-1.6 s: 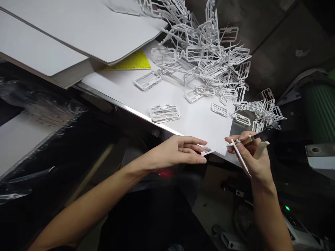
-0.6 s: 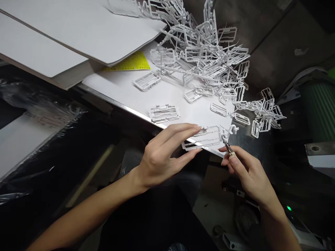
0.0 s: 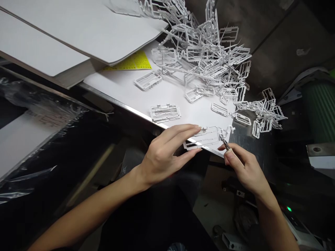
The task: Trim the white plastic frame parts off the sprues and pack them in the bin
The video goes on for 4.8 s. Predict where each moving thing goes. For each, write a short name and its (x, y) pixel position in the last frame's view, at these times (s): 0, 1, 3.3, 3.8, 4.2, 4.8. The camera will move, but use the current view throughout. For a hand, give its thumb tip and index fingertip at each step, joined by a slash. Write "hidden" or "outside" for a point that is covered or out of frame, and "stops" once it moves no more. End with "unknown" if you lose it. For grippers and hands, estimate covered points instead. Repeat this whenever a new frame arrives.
white plastic frame: (202, 138) (193, 133) hidden hidden hidden hidden
stack of white plastic frames: (165, 113) (165, 113) hidden outside outside outside
left hand: (197, 147)/(202, 131) (192, 143)/(191, 128) unknown
right hand: (224, 151)/(218, 150) (223, 149)/(224, 142) unknown

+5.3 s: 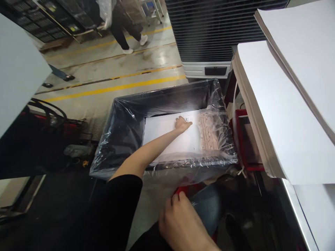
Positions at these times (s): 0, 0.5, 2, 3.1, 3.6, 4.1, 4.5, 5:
stack of white plastic frames: (186, 122) (182, 119) (193, 133) (192, 131) (193, 131) (191, 127) stops
left hand: (189, 122)/(183, 119) (187, 120)/(182, 118) (198, 136)/(194, 131) (197, 132)/(192, 126) (198, 132)/(193, 127) (194, 124)/(190, 122) (194, 122)/(190, 121) (194, 121)/(190, 120)
right hand: (164, 220)/(169, 217) (164, 219)/(168, 217) (164, 219)/(170, 214) (168, 214)/(172, 209) (166, 214)/(173, 209) (168, 213)/(173, 208) stops

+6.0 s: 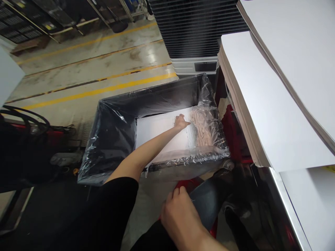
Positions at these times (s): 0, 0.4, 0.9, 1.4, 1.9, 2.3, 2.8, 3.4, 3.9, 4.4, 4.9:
stack of white plastic frames: (187, 123) (188, 121) (192, 125) (193, 126) (190, 123) (188, 122) (187, 122) (180, 119) (174, 132) (177, 140) (178, 131)
left hand: (188, 119)/(184, 117) (192, 120)/(190, 115) (197, 124)/(196, 119) (202, 126)/(201, 121) (194, 122)/(192, 117) (189, 120)/(184, 116) (189, 120)/(185, 116) (184, 119)/(180, 114) (176, 130)/(174, 128) (178, 140)/(178, 133) (180, 129)/(177, 123)
right hand: (163, 213)/(170, 204) (165, 212)/(170, 206) (166, 212)/(170, 207) (166, 213)/(171, 207) (165, 212)/(170, 207) (164, 214)/(169, 206) (164, 212)/(169, 206) (166, 210)/(169, 206) (167, 213)/(170, 208) (168, 216)/(172, 211) (168, 226)/(172, 216)

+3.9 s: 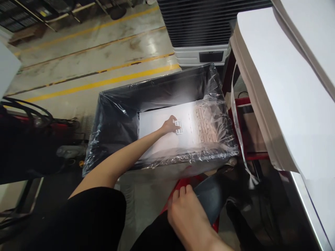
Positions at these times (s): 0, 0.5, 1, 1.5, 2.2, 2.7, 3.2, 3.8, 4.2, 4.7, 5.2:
stack of white plastic frames: (178, 127) (181, 136) (181, 126) (182, 124) (179, 118) (177, 114) (183, 111) (186, 110) (188, 111) (189, 115) (189, 117)
left hand: (180, 125)/(177, 123) (182, 136)/(182, 128) (183, 125)/(181, 119) (184, 124)/(180, 119) unknown
right hand: (173, 209)/(175, 204) (174, 213)/(177, 208) (173, 221)/(177, 211) (176, 220)/(178, 211) (178, 211)/(179, 205) (175, 212)/(176, 206) (175, 214)/(176, 209) (174, 217)/(175, 210) (174, 216)/(176, 210) (173, 212)/(177, 206) (173, 216)/(176, 210)

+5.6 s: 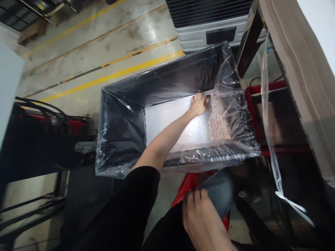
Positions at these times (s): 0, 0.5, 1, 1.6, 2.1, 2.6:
stack of white plastic frames: (201, 113) (196, 112) (194, 110) (194, 132) (196, 133) (195, 128)
left hand: (206, 104)/(209, 96) (195, 106)/(199, 97) (195, 112)/(196, 105) (197, 136)/(194, 132) (199, 139)/(197, 134) (197, 132)/(196, 127)
right hand: (187, 215)/(189, 207) (187, 213)/(188, 206) (186, 211)/(188, 204) (191, 213)/(192, 205) (193, 211)/(193, 204) (195, 212)/(193, 205)

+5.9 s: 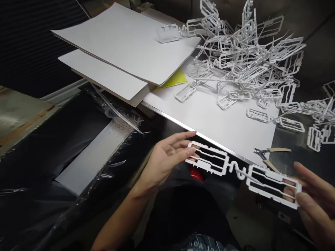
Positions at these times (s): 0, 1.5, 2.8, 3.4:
cutters with beige handles: (269, 156) (269, 156) (250, 184) (249, 183)
white plastic frame: (207, 158) (202, 148) (194, 156) (194, 158)
white plastic frame: (273, 187) (255, 159) (262, 136) (262, 136)
white curved plastic sprue: (238, 171) (226, 154) (227, 144) (227, 148)
left hand: (195, 149)/(196, 134) (186, 151)/(185, 146) (168, 167)/(174, 184) (168, 165)/(165, 185)
right hand: (288, 187)/(294, 168) (274, 175)/(289, 161) (236, 191)/(225, 179) (234, 186)/(223, 181)

